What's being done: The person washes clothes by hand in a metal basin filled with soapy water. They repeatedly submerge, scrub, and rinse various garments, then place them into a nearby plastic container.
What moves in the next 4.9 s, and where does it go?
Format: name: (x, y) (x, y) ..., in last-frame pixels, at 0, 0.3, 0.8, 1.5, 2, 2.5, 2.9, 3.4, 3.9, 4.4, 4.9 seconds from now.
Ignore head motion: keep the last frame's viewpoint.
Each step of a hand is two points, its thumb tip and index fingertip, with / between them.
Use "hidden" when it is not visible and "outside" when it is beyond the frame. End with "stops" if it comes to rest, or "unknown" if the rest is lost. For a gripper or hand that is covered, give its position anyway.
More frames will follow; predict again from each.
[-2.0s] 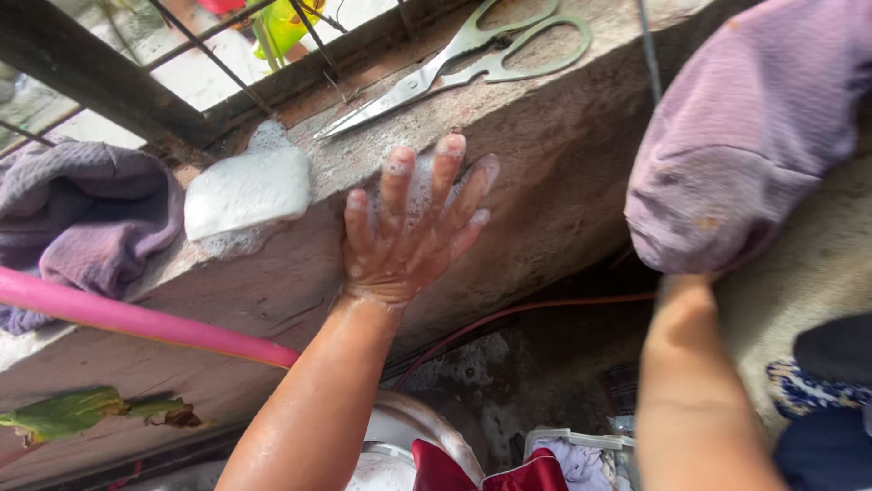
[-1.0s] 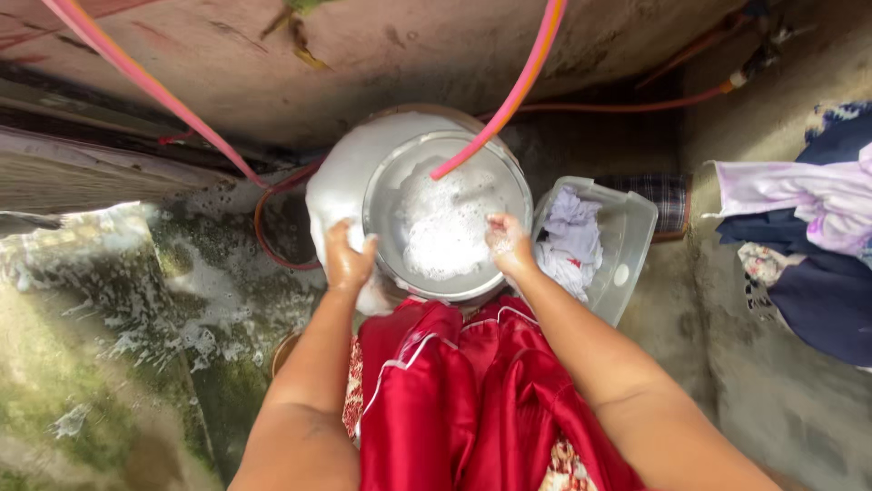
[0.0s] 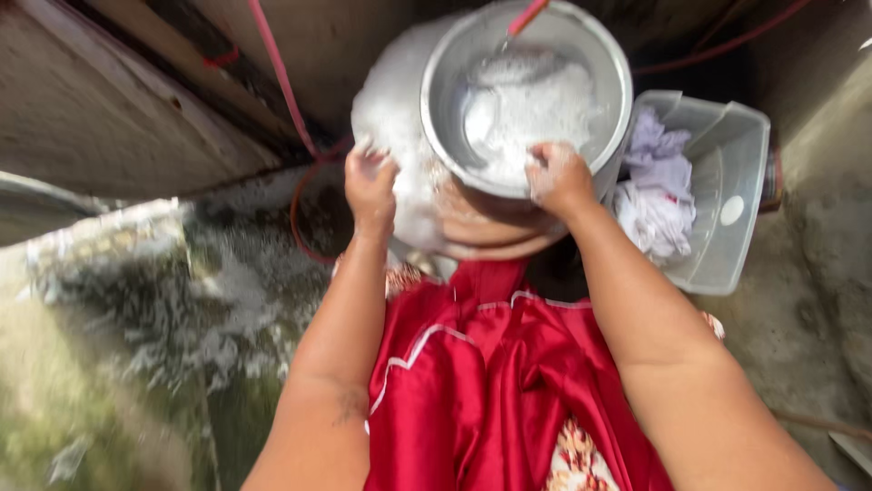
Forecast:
round metal basin: (526, 101) (511, 98) (520, 119) (520, 119) (512, 121) (555, 98) (523, 87) (598, 113) (535, 63) (580, 60) (484, 98)
left hand: (392, 160)/(370, 139) (390, 152)/(377, 136) (466, 173)/(454, 121) (516, 178)/(482, 143) (461, 148)/(453, 127) (488, 237)/(479, 187) (473, 179)/(451, 143) (383, 152)/(354, 145) (396, 164)/(358, 153) (393, 163)/(362, 152) (391, 158)/(361, 146)
right hand: (529, 167)/(531, 152) (516, 168)/(519, 153) (484, 182)/(496, 141) (484, 147)/(480, 115) (585, 155)/(596, 140) (638, 123)/(659, 88) (613, 96)/(635, 42) (689, 132)/(710, 96) (611, 67)/(634, 17) (660, 77)/(683, 26) (546, 146)/(565, 129)

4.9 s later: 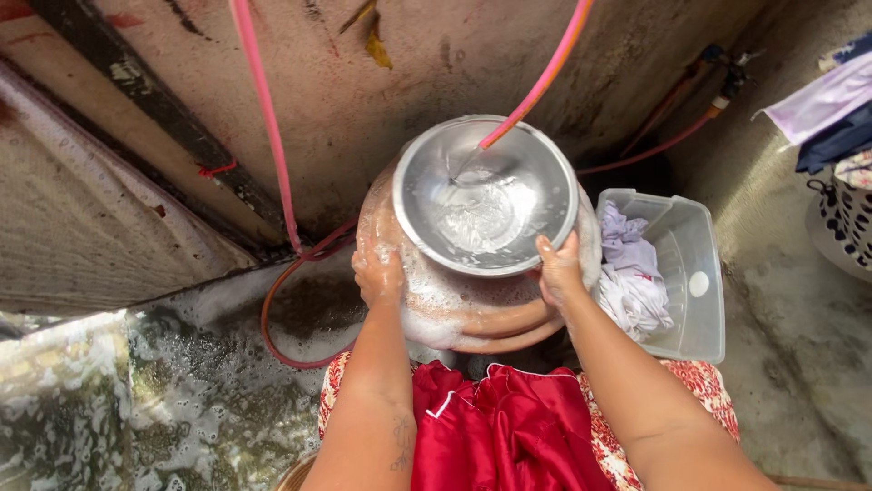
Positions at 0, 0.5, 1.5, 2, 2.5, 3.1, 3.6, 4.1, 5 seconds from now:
round metal basin: (485, 195) (481, 195) (462, 202) (460, 209) (442, 226) stops
white garment with red mark: (635, 293) (635, 293) (635, 293) (635, 293) (635, 293) (635, 293) (614, 297) (663, 269) (498, 232)
crumpled white garment: (624, 311) (624, 311) (624, 311) (624, 311) (624, 311) (624, 311) (600, 293) (696, 226) (538, 154)
left hand: (396, 249)/(365, 238) (386, 239)/(354, 232) (485, 279)/(481, 280) (507, 291)/(492, 282) (550, 306)/(572, 287) (546, 323)/(563, 272) (545, 322)/(561, 274) (546, 321)/(562, 275) (545, 324)/(553, 290)
right hand: (542, 234)/(555, 219) (562, 241)/(551, 235) (525, 276)/(521, 269) (531, 274)/(527, 268) (575, 263)/(573, 254) (584, 322)/(609, 276) (586, 319)/(599, 303) (686, 274)/(688, 251) (560, 202)/(520, 175)

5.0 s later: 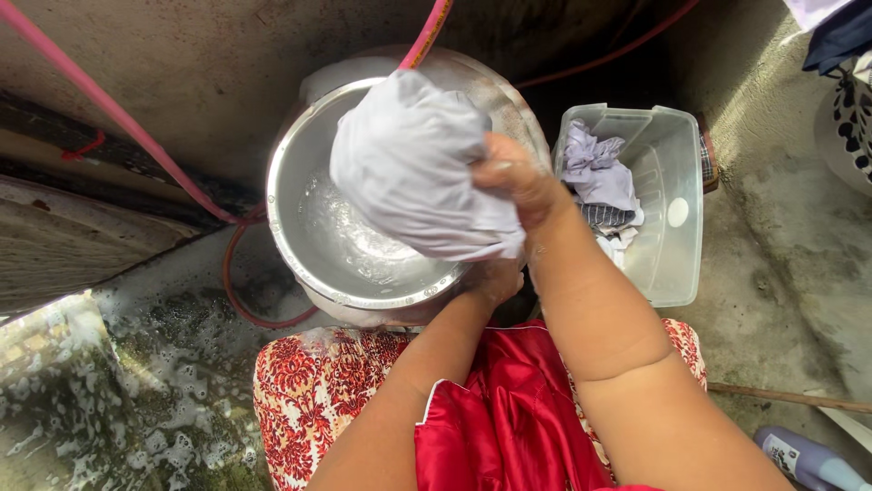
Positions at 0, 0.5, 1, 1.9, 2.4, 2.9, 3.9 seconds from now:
white garment with red mark: (429, 205) (380, 181) stops
crumpled white garment: (406, 147) (550, 120) (503, 192) (511, 196) stops
lavender garment: (597, 166) (597, 166) (597, 166) (581, 147) (591, 144) (505, 59) (463, 85)
left hand: (515, 277)/(523, 238) (516, 275)/(534, 227) (512, 286)/(502, 267) (508, 290)/(504, 263) (510, 289)/(508, 262) (515, 280)/(516, 245) (510, 289)/(512, 253)
right hand: (481, 179)/(434, 139) (579, 146)/(557, 81) (498, 195)/(505, 160) (553, 197)/(580, 146) (593, 160)/(608, 156) (525, 102)/(530, 80) (468, 144)/(476, 96)

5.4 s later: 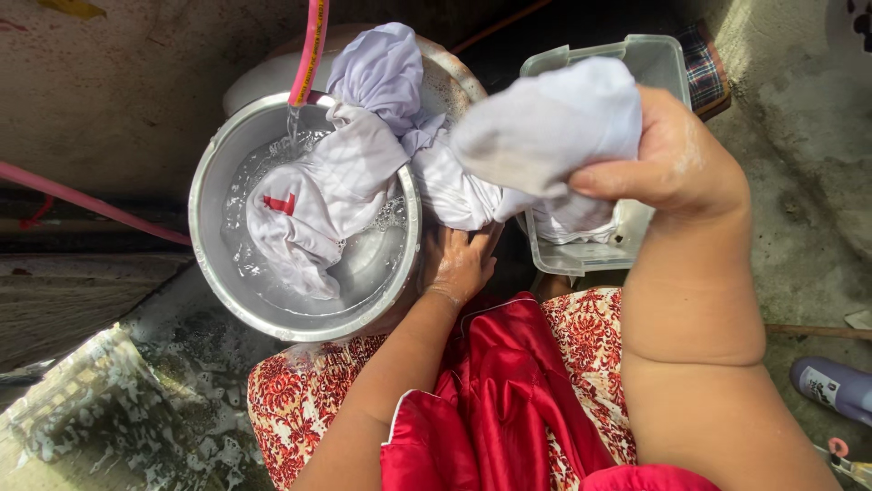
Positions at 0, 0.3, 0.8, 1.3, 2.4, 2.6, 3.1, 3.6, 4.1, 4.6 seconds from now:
pink water hose: (313, 52) (313, 52) (313, 52) (313, 52) (313, 52) (313, 52) (313, 52) (313, 52) (313, 52) outside
stained white cloth: (548, 134) (398, 118) (420, 167) (442, 152) (446, 169) stops
bunch of floral cloth and dark socks: (562, 157) (562, 157) (562, 157) (562, 157) (589, 153) (654, 129) (559, 123) (332, 247) (318, 241) (318, 241)
left hand: (492, 267)/(489, 224) (495, 260)/(493, 213) (496, 260)/(491, 232) (490, 258)/(487, 224) (495, 260)/(498, 213) (507, 257)/(504, 204) (320, 273)/(277, 263) (283, 262)/(230, 255) (276, 275)/(229, 275) (279, 274)/(228, 271)
right hand: (583, 185)/(558, 120) (450, 147)/(466, 29) (411, 167)/(419, 150) (418, 174)/(406, 138) (598, 157)/(608, 136) (662, 140)/(673, 102) (669, 132)/(608, 103) (380, 230)/(362, 194) (314, 37)/outside outside

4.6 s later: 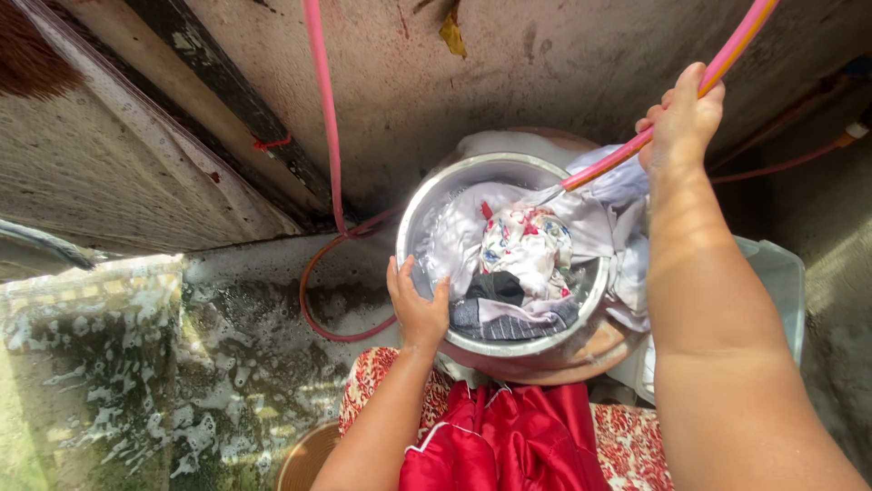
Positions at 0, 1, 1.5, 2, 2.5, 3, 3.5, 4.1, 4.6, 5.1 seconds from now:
pink water hose: (685, 101) (683, 153) (699, 66) (692, 103) (671, 172) stops
pale greyish-lilac garment: (687, 357) (687, 357) (687, 357) (687, 357) (687, 357) (687, 357) (687, 357) (687, 357) (693, 308) outside
left hand: (444, 281)/(409, 257) (406, 255)/(376, 241) (327, 60)/(330, 62) outside (533, 305)/(535, 270) (585, 338)/(602, 276) (553, 339)/(588, 291) (541, 340)/(571, 296) (550, 335)/(580, 289) (569, 325)/(608, 274)
right hand: (696, 68)/(687, 79) (644, 175)/(642, 184) (634, 168)/(631, 178) (624, 171)/(626, 177) (639, 236)/(682, 203) (672, 374)/(702, 358) (614, 352)/(664, 328) (632, 346)/(658, 310) (660, 348)/(681, 327) (751, 272)/(773, 231)

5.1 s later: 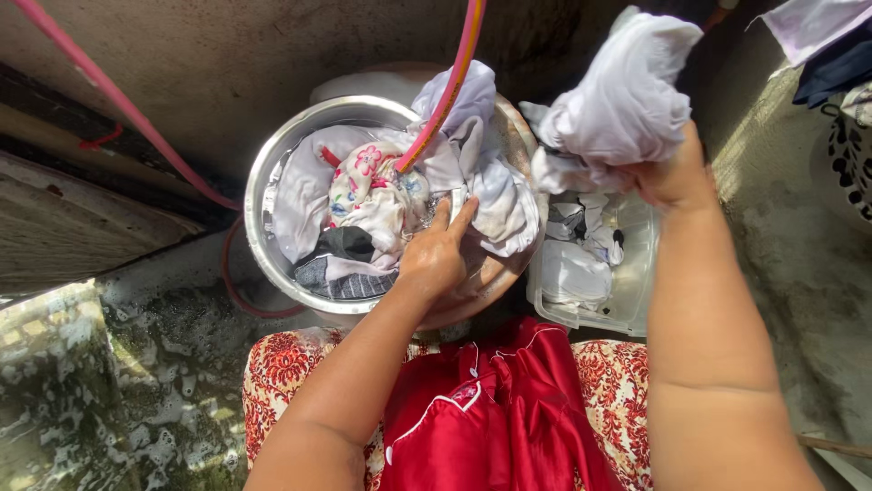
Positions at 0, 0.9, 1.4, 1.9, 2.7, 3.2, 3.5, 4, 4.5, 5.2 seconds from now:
pale greyish-lilac garment: (616, 106) (499, 129) (491, 139) (497, 151) (501, 146) (500, 124) (500, 112) (501, 90) (502, 64) (502, 64)
smooth white garment: (574, 276) (574, 276) (574, 276) (574, 276) (562, 268) (641, 118) (508, 148) (514, 149) (527, 127) (516, 131)
left hand: (449, 261)/(473, 199) (519, 168)/(498, 115) (518, 164)/(500, 113) (513, 171)/(496, 109) (514, 171)/(497, 109) (497, 185)/(487, 123) (489, 249)/(478, 234) (525, 174)/(504, 119) (515, 183)/(498, 132) (517, 170)/(498, 117)
right hand: (595, 160)/(608, 112) (494, 193)/(511, 138) (494, 189)/(498, 162) (574, 297)/(592, 275) (565, 281)/(562, 272) (678, 176)/(658, 133) (505, 190)/(504, 188) (616, 213)/(626, 204) (558, 262)/(568, 231) (578, 255)/(587, 248)

